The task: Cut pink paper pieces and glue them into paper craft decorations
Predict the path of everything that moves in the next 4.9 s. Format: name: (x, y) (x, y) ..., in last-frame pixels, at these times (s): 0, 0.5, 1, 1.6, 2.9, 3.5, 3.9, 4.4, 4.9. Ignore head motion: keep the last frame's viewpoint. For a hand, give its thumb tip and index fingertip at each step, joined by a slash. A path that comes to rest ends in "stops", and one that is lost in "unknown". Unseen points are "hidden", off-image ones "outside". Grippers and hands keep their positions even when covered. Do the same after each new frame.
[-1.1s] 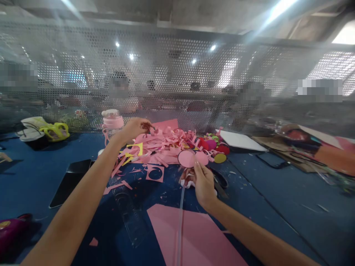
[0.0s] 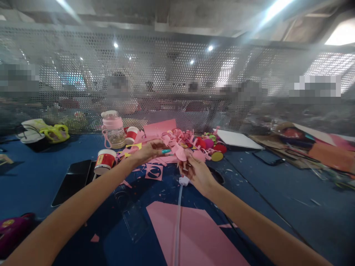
pink paper disc: (180, 153) (179, 158) (168, 173) (169, 173) stops
small teal pen-like tool: (165, 151) (155, 137) (159, 143) (160, 145) (175, 162) stops
left hand: (165, 152)/(163, 147) (159, 139)/(154, 140) (162, 144)/(160, 139) (162, 145)/(158, 137) (174, 163)/(167, 153) (174, 165)/(170, 154) (174, 164)/(169, 153) stops
right hand: (185, 152)/(185, 159) (184, 157)/(182, 169) (173, 170)/(173, 182) (174, 170)/(174, 183) (175, 169)/(172, 178) (175, 169)/(172, 179) (175, 169)/(173, 177) (175, 169)/(175, 176) (178, 168)/(172, 170)

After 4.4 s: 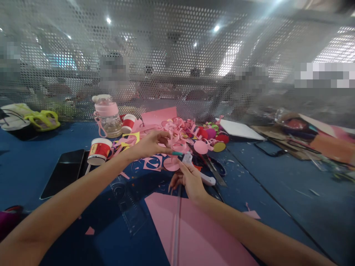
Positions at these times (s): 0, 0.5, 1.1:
right hand: (177, 160)/(176, 167) (179, 159)/(173, 161) (182, 158)/(169, 158)

